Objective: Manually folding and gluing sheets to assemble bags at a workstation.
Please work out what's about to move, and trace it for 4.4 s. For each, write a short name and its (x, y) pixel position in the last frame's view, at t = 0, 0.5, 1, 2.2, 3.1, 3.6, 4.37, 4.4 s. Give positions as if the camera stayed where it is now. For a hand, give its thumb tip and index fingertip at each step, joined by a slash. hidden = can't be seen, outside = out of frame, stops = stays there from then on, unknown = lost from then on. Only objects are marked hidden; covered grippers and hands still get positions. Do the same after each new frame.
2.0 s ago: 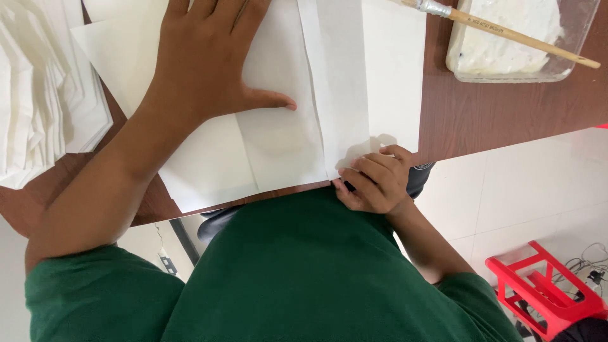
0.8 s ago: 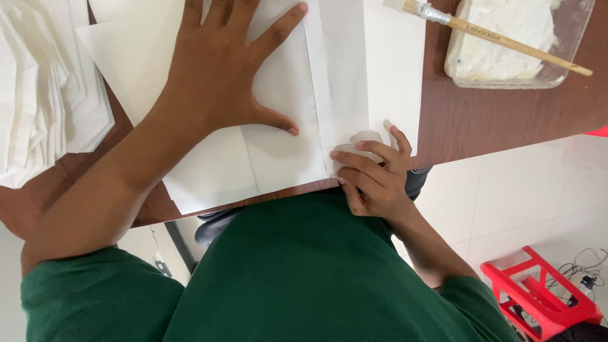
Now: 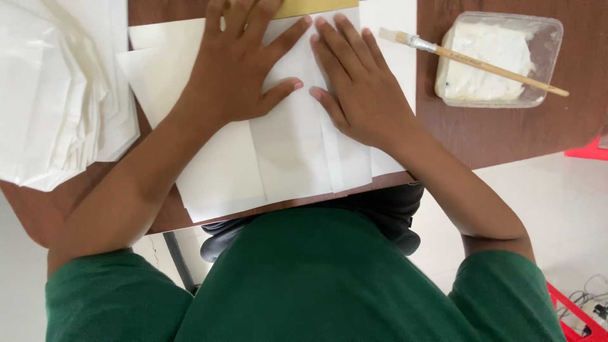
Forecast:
right hand: (311, 90)/(314, 37) (331, 210)/(324, 168) (372, 151)/(367, 132) (369, 142)/(362, 135) (369, 136)/(360, 131) (365, 144)/(359, 132) (344, 128)/(343, 122) (340, 129)/(340, 120)

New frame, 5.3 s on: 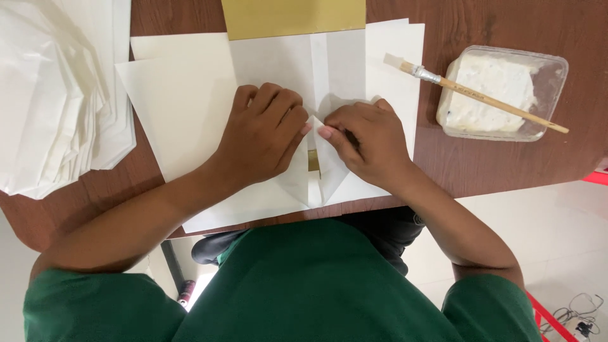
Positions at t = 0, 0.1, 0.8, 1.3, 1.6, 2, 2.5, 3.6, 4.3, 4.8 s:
left hand: (305, 123)/(302, 121) (308, 122)/(300, 118) (293, 127)/(281, 130) (291, 125)/(278, 124) (304, 113)/(295, 119) (305, 106)/(300, 107) (298, 119)/(277, 117) (284, 135)/(289, 112) (282, 134)/(293, 105) (283, 131)/(304, 100)
right hand: (323, 124)/(325, 132) (317, 121)/(326, 128) (319, 116)/(329, 124) (320, 110)/(324, 118) (319, 110)/(324, 116) (320, 109)/(327, 116) (318, 110)/(338, 124) (323, 143)/(318, 118) (321, 143)/(307, 107) (331, 153)/(328, 119)

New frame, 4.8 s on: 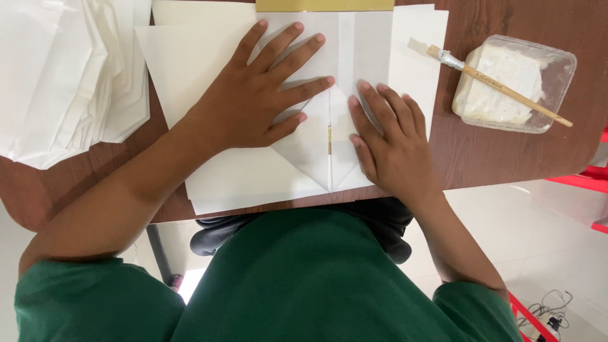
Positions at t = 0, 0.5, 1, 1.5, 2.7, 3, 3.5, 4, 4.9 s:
white paper bag: (327, 97) (326, 97) (331, 97) (331, 96) (325, 91) (325, 94) (311, 69) stops
wooden-handled glue brush: (498, 86) (498, 86) (498, 86) (498, 86) (508, 78) outside outside (539, 211) (541, 212)
clear plastic tub of white glue: (513, 85) (513, 85) (513, 85) (513, 85) (513, 85) (513, 85) (522, 87) (514, 99) (548, 87)
left hand: (307, 111)/(332, 79) (316, 134)/(330, 74) (308, 139)/(329, 72) (306, 136)/(328, 74) (316, 134)/(333, 68) (347, 139)/(354, 90) (454, 138)/(534, 31) (462, 139)/(507, 64) (482, 134)/(508, 59)
right hand: (354, 134)/(352, 100) (348, 134)/(346, 98) (332, 196)/(329, 169) (309, 201)/(307, 162) (502, 84)/(509, 74) outside/(590, 87) outside (547, 185)/(534, 176) (543, 190)/(524, 174)

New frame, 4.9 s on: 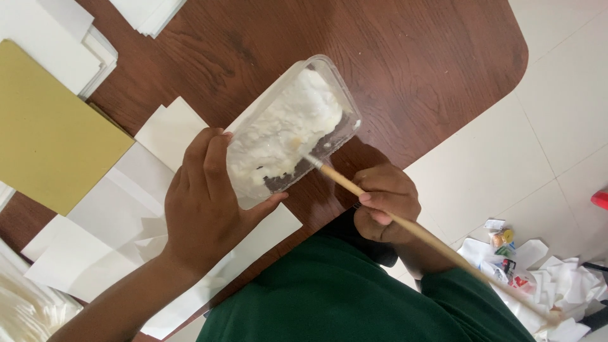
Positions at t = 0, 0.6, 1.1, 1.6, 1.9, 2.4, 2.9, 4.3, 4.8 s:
white paper bag: (138, 211) (138, 211) (138, 211) (138, 211) (138, 211) (138, 211) (138, 211) (165, 227) (168, 226)
wooden-handled glue brush: (413, 228) (400, 226) (397, 237) (392, 248) (391, 217) (404, 234) (414, 231) (212, 280) (190, 242)
left hand: (291, 188)/(227, 136) (292, 188)/(229, 136) (290, 189)/(231, 134) (295, 196)/(234, 132) (292, 202)/(230, 126) (284, 190)/(220, 101) (131, 243)/(124, 223) (155, 225)/(136, 232) (157, 222)/(136, 231)
right hand: (385, 214)/(366, 198) (374, 218)/(358, 198) (366, 223)/(348, 207) (370, 230)/(355, 212) (373, 215)/(363, 201) (381, 222)/(368, 200) (421, 267)/(417, 234) (181, 280)/(186, 259) (164, 259)/(170, 245)

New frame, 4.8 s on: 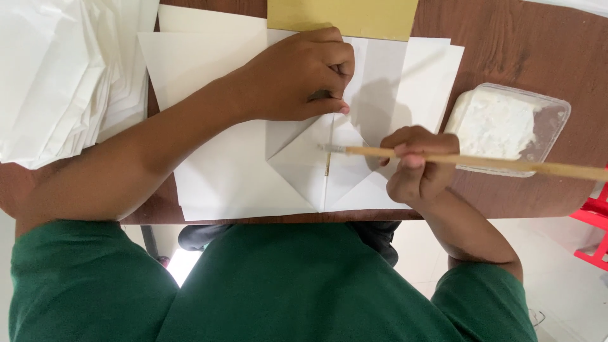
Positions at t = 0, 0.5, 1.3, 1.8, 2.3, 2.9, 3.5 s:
wooden-handled glue brush: (465, 161) (461, 168) (437, 223) (465, 214) (488, 124) (487, 171) (475, 188)
right hand: (415, 156)/(398, 146) (397, 153)/(387, 142) (369, 193)/(370, 177) (405, 178)/(393, 167) (431, 119)/(419, 116) (442, 163)/(422, 161) (418, 163)/(409, 156)

